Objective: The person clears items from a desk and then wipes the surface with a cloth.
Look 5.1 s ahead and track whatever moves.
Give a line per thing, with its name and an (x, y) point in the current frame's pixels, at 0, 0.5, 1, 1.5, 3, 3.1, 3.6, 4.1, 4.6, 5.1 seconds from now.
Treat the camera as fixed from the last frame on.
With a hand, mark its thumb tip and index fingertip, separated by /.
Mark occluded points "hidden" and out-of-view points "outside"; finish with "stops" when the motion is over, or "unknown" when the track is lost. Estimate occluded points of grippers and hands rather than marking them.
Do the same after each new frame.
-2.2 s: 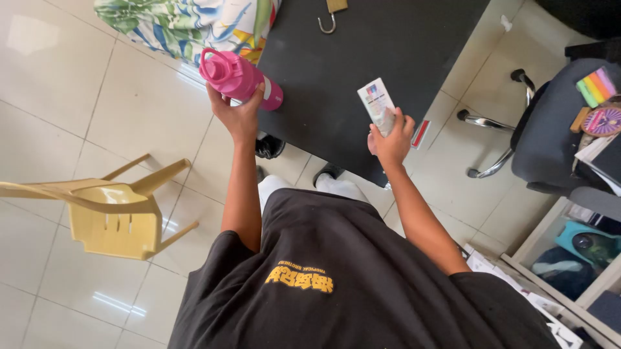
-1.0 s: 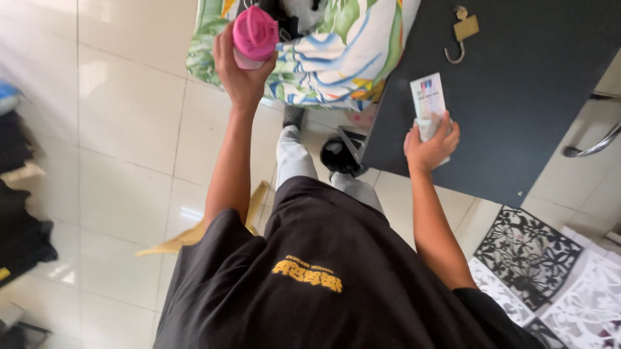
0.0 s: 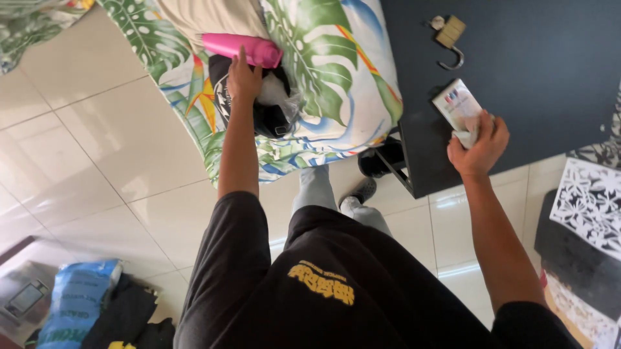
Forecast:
small flat white box: (458, 107) (471, 102) (573, 130) outside outside outside outside stops
crumpled wiping cloth: (467, 135) (478, 134) (599, 167) outside outside outside outside outside outside outside
brass padlock with keys: (449, 34) (449, 34) (451, 44) (454, 54) outside outside outside outside outside outside
left hand: (262, 65)/(244, 43) (428, 114)/(423, 93) (471, 51)/(476, 30) (462, 55)/(461, 39) outside outside outside outside outside outside
right hand: (454, 138)/(486, 113) (462, 132)/(501, 120) (578, 167)/(619, 148) outside outside outside outside outside outside outside

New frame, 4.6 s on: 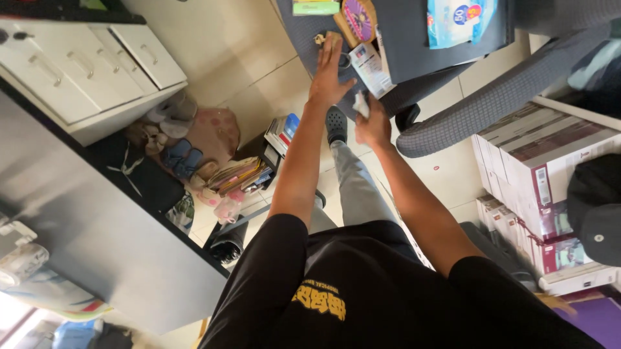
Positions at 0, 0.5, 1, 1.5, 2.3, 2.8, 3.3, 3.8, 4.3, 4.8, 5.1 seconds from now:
crumpled wiping cloth: (361, 105) (338, 137) (235, 214) (230, 226) (251, 224) (231, 277) (312, 239) (292, 217) (212, 24) outside outside
white pump bottle: (19, 264) (19, 264) (19, 264) (20, 283) (22, 325) (168, 301) (269, 253) (244, 232) outside outside outside
left hand: (354, 81)/(336, 35) (327, 142)/(313, 134) (237, 221)/(242, 221) (52, 283)/(22, 301) (62, 294)/(9, 310) (194, 281)/(164, 269) (286, 243)/(275, 222) (260, 222)/(247, 194) (158, 38)/outside outside outside
right hand: (357, 113)/(372, 91) (332, 144)/(334, 133) (231, 211)/(233, 213) (221, 222)/(223, 217) (245, 221)/(245, 217) (217, 278)/(218, 255) (297, 229)/(303, 225) (275, 200)/(284, 205) outside outside outside

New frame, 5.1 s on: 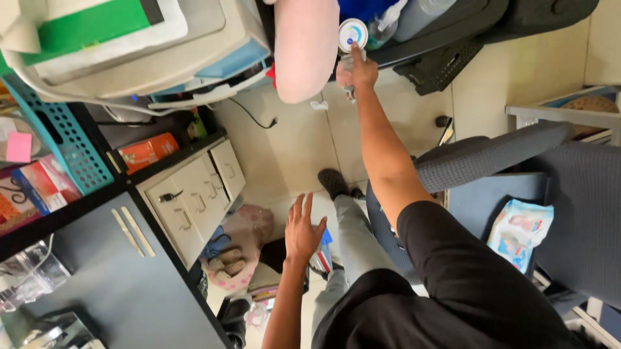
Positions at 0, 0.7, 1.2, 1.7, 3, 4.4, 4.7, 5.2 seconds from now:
crumpled wiping cloth: (345, 74) (349, 101) (301, 278) outside outside outside outside (354, 329)
left hand: (325, 219)/(309, 192) (318, 247)/(300, 224) outside/(243, 339) outside outside outside outside (324, 302)/(323, 273)
right hand: (354, 43)/(352, 57) (360, 75)/(364, 80) (297, 265)/(292, 269) outside outside outside outside (338, 339)/(342, 318)

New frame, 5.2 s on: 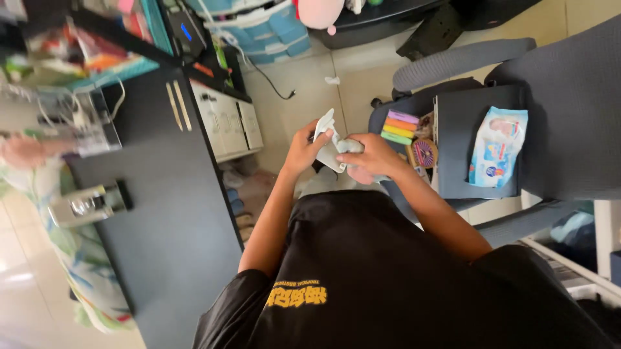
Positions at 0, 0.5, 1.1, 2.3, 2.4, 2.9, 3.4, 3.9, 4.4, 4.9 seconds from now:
crumpled wiping cloth: (353, 157) (384, 71) (418, 25) (260, 134) (249, 147) (232, 138) (253, 153) (161, 180) (164, 173) (160, 191)
white folding phone stand: (330, 142) (387, 16) outside hidden hidden (343, 15) stops
metal hole punch: (89, 205) (89, 205) (89, 205) (89, 205) (89, 205) (95, 198) (107, 198) (145, 199) stops
small round shiny metal object: (85, 206) (85, 206) (85, 206) (85, 206) (85, 206) (83, 203) (100, 200) (147, 186) hidden hidden
left hand: (331, 132)/(331, 122) (321, 70)/(316, 54) (306, 55)/(301, 53) (198, 148)/(194, 141) (160, 167)/(157, 164) (89, 198)/(87, 214) (106, 203)/(83, 209) (137, 212)/(122, 186) (141, 208)/(121, 194) (138, 205)/(133, 206)
right hand: (340, 161)/(344, 153) (379, 54)/(379, 55) (423, 11)/(426, 11) (255, 133)/(252, 134) (248, 146)/(243, 149) (230, 139)/(227, 143) (251, 153)/(248, 155) (170, 177)/(140, 175) (173, 184)/(137, 183) (166, 193)/(133, 181)

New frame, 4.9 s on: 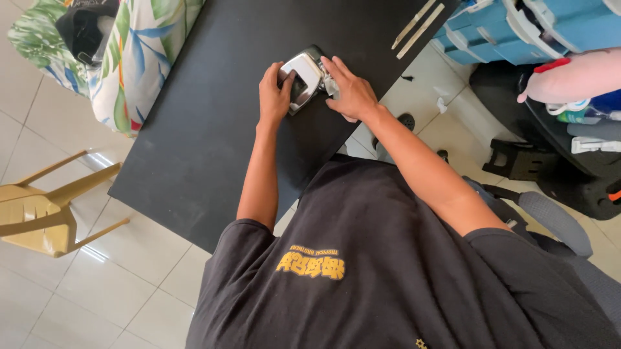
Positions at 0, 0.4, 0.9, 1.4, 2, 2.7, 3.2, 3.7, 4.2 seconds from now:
crumpled wiping cloth: (334, 90) (334, 104) (367, 93) (364, 87) hidden hidden hidden hidden hidden
metal hole punch: (303, 80) (308, 86) (309, 85) (309, 84) (351, 96) (481, 183) (483, 220) (482, 234) (494, 255)
left hand: (293, 72)/(285, 64) (303, 82)/(294, 60) (309, 93)/(299, 60) (314, 110)/(291, 55) (342, 120)/(337, 74) (452, 192)/(490, 162) (459, 214)/(501, 206) (460, 230)/(498, 221) (477, 256)/(516, 246)
right hand: (333, 97)/(326, 55) (314, 87)/(307, 57) (325, 100)/(321, 50) (314, 93)/(308, 49) (355, 104)/(353, 77) (468, 190)/(500, 170) (466, 221)/(499, 217) (465, 244)/(489, 247) (470, 257)/(498, 252)

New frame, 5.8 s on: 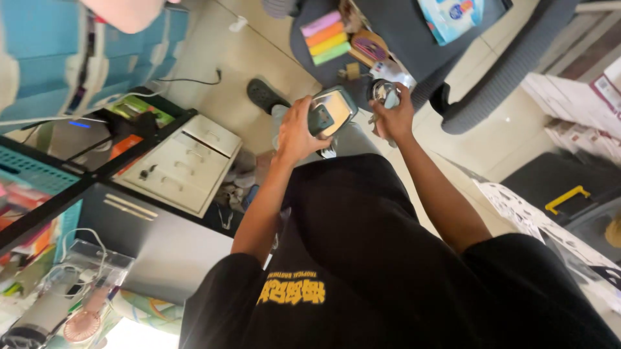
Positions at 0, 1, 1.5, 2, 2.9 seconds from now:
crumpled wiping cloth: (382, 126) (411, 105) (415, 78) (414, 71) (374, 108)
metal hole punch: (331, 112) (388, 57) outside outside outside
small round shiny metal object: (384, 94) (400, 75) (400, 75) (400, 75) hidden
left hand: (329, 139)/(311, 97) (370, 90)/(351, 43) outside (422, 11)/outside (241, 147)/(242, 143)
right hand: (371, 104)/(392, 84) (422, 83)/(423, 86) (421, 48)/(434, 35) (422, 40)/(433, 36) (364, 103)/(365, 102)

